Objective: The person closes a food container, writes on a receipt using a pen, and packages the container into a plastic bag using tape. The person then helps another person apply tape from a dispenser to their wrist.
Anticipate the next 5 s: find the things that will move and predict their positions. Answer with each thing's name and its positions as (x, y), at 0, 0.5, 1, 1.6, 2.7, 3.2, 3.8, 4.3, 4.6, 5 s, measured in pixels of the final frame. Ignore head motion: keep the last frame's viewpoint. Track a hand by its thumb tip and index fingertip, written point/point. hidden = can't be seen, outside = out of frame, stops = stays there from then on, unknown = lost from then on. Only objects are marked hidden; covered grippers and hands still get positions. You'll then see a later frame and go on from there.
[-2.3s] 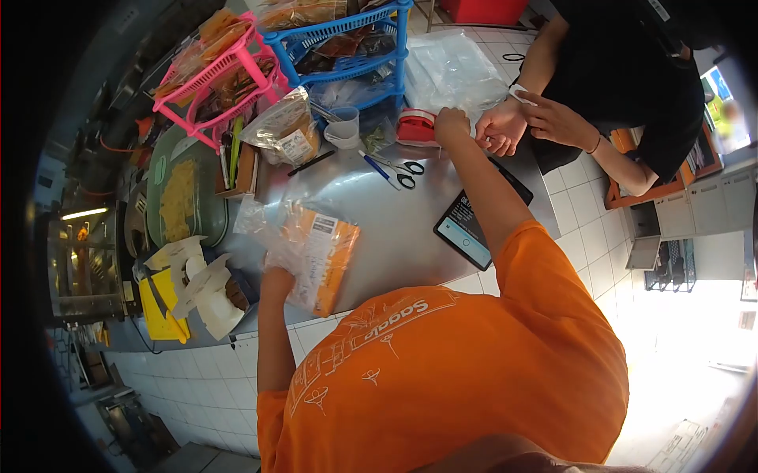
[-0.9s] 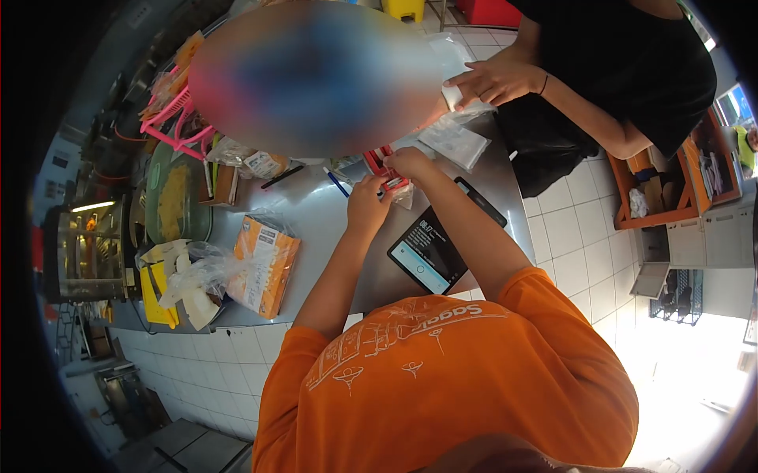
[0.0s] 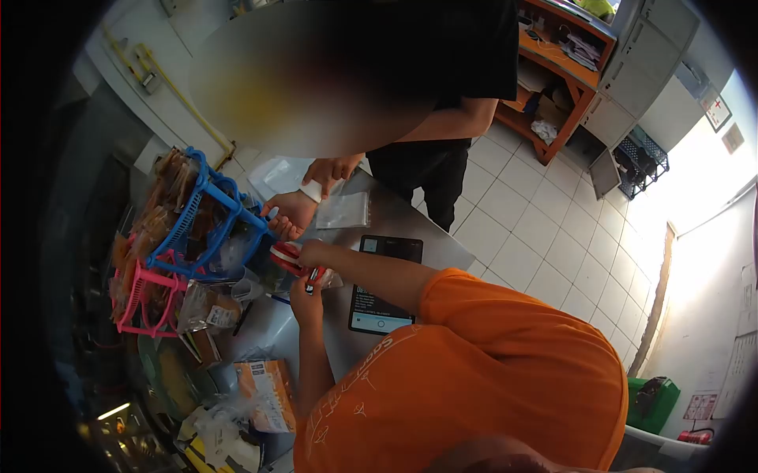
red tape dispenser: (298, 264) (295, 267) (293, 269) (329, 260) (284, 274) (283, 267) (290, 266) stops
left hand: (319, 281)/(309, 277) (320, 280)/(309, 275) (320, 285)/(293, 274) (498, 208)/(462, 198) (312, 289)/(291, 276) (315, 284)/(302, 276) stops
right hand: (299, 271)/(308, 266) (301, 267)/(308, 263) (457, 277)/(455, 266) (624, 266)/(619, 266) (313, 276)/(319, 265) (304, 271)/(311, 281) (301, 274)/(308, 277) (323, 280)/(326, 284) (332, 288)/(335, 291) (332, 306)/(335, 310)

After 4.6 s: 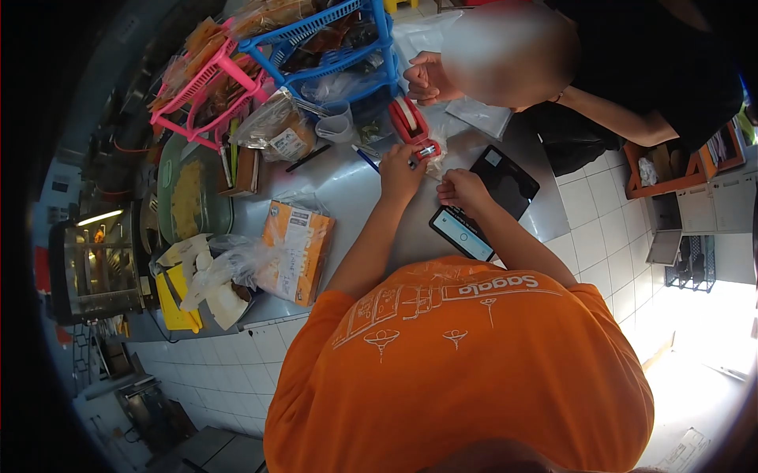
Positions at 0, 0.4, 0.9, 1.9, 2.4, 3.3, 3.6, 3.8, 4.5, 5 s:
short clear tape strip: (436, 173) (428, 182) (468, 180) (488, 119) (482, 136) (478, 87) (477, 86) (476, 86) (464, 84) (460, 84)
left hand: (426, 162)/(420, 149) (425, 162)/(418, 147) (462, 156)/(477, 166) (499, 114)/(498, 99) (474, 122)/(471, 129) (480, 73)/(477, 68) (479, 68)/(476, 64) (476, 67)/(472, 63) (463, 70)/(449, 70) (455, 73)/(442, 73)
right hand: (444, 177)/(442, 181) (427, 194)/(425, 199) (476, 166)/(478, 178) (487, 144)/(488, 141) (489, 154)/(492, 156) (477, 103)/(474, 102) (479, 96)/(477, 95) (475, 98)/(476, 96) stops

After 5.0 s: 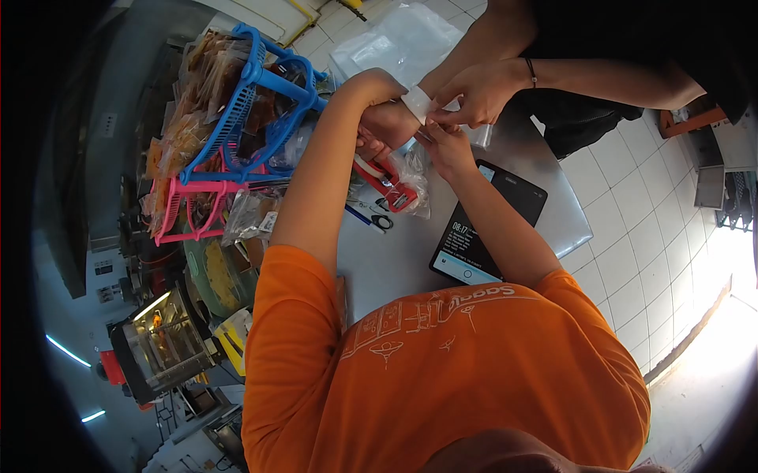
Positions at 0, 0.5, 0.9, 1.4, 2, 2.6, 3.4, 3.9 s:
long clear tape strip: hidden hidden hidden hidden (436, 258) (474, 279) (485, 290) (409, 172)
left hand: (406, 91)/(395, 93) (408, 85)/(398, 82) (366, 199)/(357, 186) (398, 213)/(390, 202) (399, 209)/(389, 197) (389, 208)/(380, 208) (407, 207)/(404, 201) outside
right hand: (429, 119)/(430, 116) (428, 119)/(429, 112) (397, 183)/(408, 181) (372, 179)/(384, 180) (472, 292)/(480, 294) (520, 333)/(525, 332) (522, 339)/(522, 334) (474, 226)/(468, 206)

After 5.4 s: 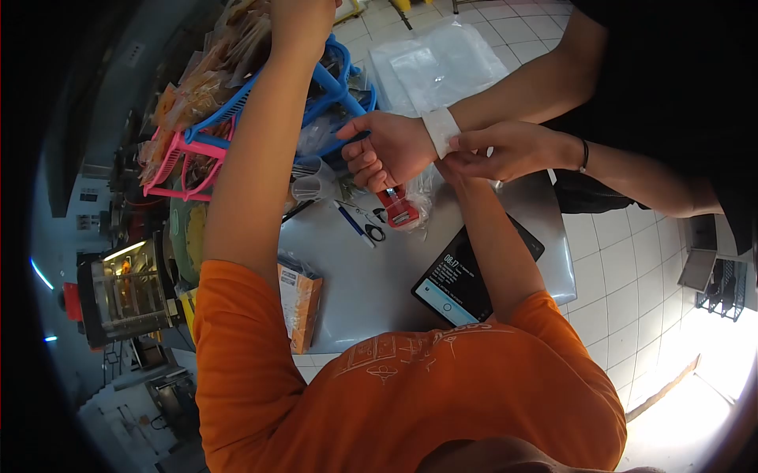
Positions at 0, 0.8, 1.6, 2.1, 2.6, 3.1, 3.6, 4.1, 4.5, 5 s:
long clear tape strip: (399, 92) (451, 135) (481, 150) (473, 184) (481, 177) (463, 144) (493, 145) (477, 141) hidden hidden
left hand: outside (415, 75)/(411, 79) (449, 170)/(442, 169) (449, 190)/(463, 168) (414, 172)/(448, 153) (420, 178)/(450, 159) (450, 182)/(440, 158) (436, 172)/(444, 151) (459, 231)/(450, 199) (345, 377)/(333, 362)
right hand: (445, 127)/(434, 129) (459, 213)/(458, 208) (482, 204)/(493, 190) (505, 204)/(503, 189) (497, 158)/(498, 177) (430, 112)/(446, 127) (437, 129)/(450, 139) (402, 117)/(442, 133) (449, 158)/(365, 35) (463, 373)/(459, 371)

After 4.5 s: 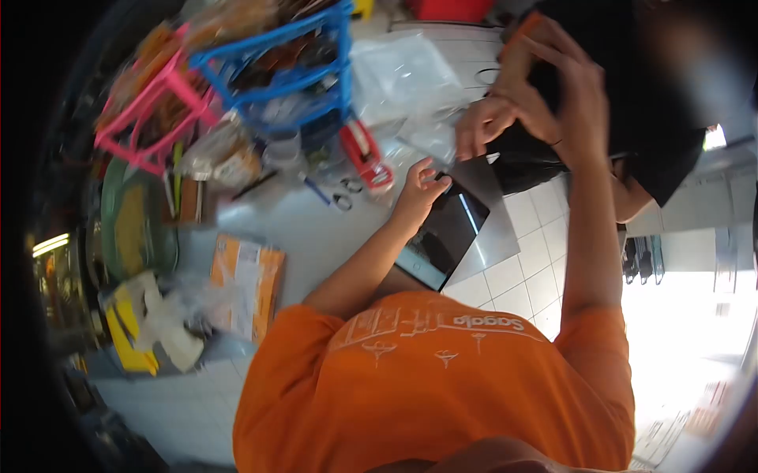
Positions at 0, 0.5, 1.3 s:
left hand: (446, 177)/(428, 160) (325, 358)/(305, 347) (250, 297)/(251, 285)
right hand: (525, 82)/(532, 30) (445, 326)/(439, 326) (339, 387)/(339, 377)

